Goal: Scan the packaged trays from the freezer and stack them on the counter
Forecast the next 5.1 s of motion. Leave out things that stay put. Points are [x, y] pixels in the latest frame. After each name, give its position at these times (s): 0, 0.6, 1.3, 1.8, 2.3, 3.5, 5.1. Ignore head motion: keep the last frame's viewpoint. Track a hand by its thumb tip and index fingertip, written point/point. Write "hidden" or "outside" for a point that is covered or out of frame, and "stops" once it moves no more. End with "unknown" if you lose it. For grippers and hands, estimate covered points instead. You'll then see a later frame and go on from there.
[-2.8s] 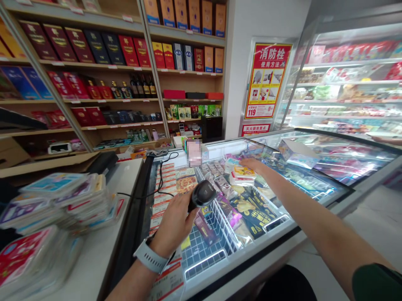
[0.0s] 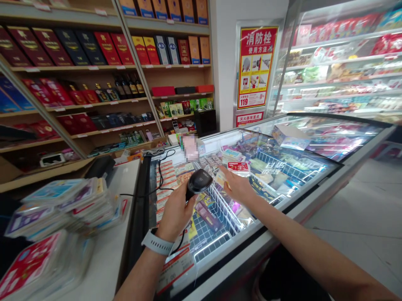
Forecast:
yellow-label packaged tray: [221, 178] [227, 180] [209, 165] [210, 165] [209, 166] [210, 165] [113, 230]
left hand: [195, 195]/[193, 179] [196, 195]/[194, 178] [194, 194]/[193, 178] [193, 193]/[192, 178] [194, 194]/[194, 181] [194, 194]/[193, 180] [197, 199]/[195, 190]
right hand: [226, 182]/[222, 167] [236, 183]/[234, 181] [216, 169]/[215, 169] [217, 168]/[215, 168] [216, 169]/[215, 168] [217, 169]/[216, 167] [116, 236]/[117, 236]

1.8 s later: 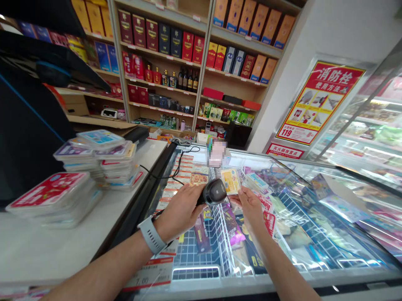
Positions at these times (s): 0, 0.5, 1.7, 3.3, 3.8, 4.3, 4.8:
black handheld barcode scanner: [214, 191] [214, 192] [215, 193] [212, 200] stops
yellow-label packaged tray: [231, 181] [229, 182] [231, 181] [123, 196] [72, 219] [108, 208] [108, 208]
left hand: [205, 204]/[211, 187] [205, 205]/[211, 190] [205, 205]/[210, 190] [205, 212]/[207, 200] [205, 210]/[207, 198] [204, 208]/[208, 197] [206, 208]/[210, 194]
right hand: [238, 190]/[236, 187] [237, 190]/[235, 188] [239, 190]/[237, 187] [121, 206]/[122, 205] [75, 225]/[76, 232] [98, 243]/[112, 230] [258, 239]/[275, 243]

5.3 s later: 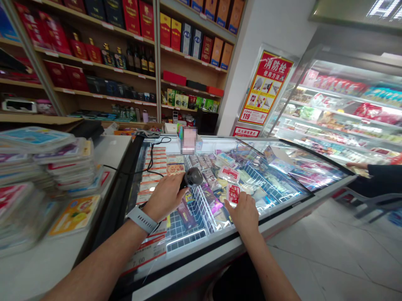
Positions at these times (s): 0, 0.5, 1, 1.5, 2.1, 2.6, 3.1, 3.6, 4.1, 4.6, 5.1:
red-label packaged tray: [233, 195] [229, 195] [227, 190] [228, 177] [224, 178] [224, 178] [215, 174] [214, 180] [214, 173] [217, 166] [217, 166]
left hand: [186, 188]/[188, 177] [187, 188]/[189, 175] [187, 188]/[188, 176] [187, 186]/[189, 172] [188, 184]/[188, 169] [188, 184]/[189, 169] [189, 186]/[189, 169] [189, 185]/[190, 170] [190, 186]/[191, 169] [191, 186]/[194, 172] [191, 187]/[193, 172]
right hand: [228, 200]/[238, 198] [228, 204]/[235, 197] [230, 198]/[234, 195] [238, 183]/[231, 183] [237, 175]/[230, 177] [231, 173]/[230, 169] [221, 164]/[217, 162] [215, 184]/[218, 170] [223, 174]/[224, 177] [225, 171]/[225, 173] [225, 171]/[225, 173]

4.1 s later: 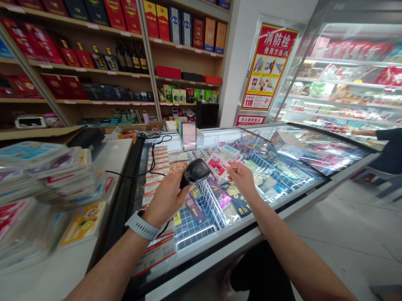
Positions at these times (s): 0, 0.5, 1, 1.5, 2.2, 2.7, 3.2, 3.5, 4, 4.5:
red-label packaged tray: [217, 167] [220, 160] [219, 160] [218, 160] [219, 159] [221, 155] [73, 210] [42, 229] [72, 215] [77, 221]
right hand: [227, 168]/[228, 171] [229, 164]/[229, 166] [228, 165]/[229, 167] [228, 165]/[229, 167] [228, 165]/[229, 167] [230, 162]/[233, 161] [92, 215]/[91, 216] [42, 242]/[44, 242] [49, 256]/[53, 257] [184, 194]/[176, 186]

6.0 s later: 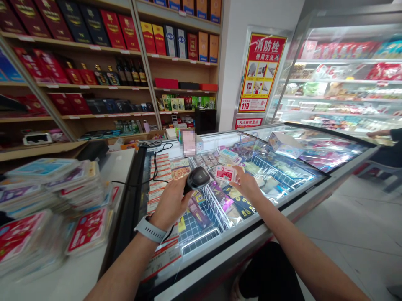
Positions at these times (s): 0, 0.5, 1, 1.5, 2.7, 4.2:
red-label packaged tray: [225, 174] [222, 175] [220, 163] stops
right hand: [232, 183]/[232, 168] [231, 184]/[230, 170] [225, 174]/[229, 162] stops

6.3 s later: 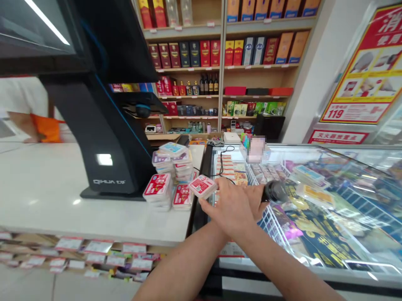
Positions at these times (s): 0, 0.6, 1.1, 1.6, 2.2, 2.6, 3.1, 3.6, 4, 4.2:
red-label packaged tray: [202, 186] [183, 191] stops
yellow-label packaged tray: [317, 196] [317, 196] [317, 196] [317, 196] [318, 195] [314, 195] [315, 198] [308, 195] stops
left hand: [269, 204]/[268, 195] [268, 203]/[261, 193] [256, 195]/[257, 190] [267, 202]/[272, 190] [267, 200]/[269, 185] [265, 199]/[268, 183] stops
right hand: [202, 195]/[214, 188] [181, 200]/[191, 193] [187, 201]/[188, 196] [268, 203]/[266, 192] [323, 202]/[333, 189] [316, 203]/[327, 191] [317, 208]/[328, 198] [313, 208]/[319, 191] [319, 200]/[317, 186] [322, 195]/[314, 181]

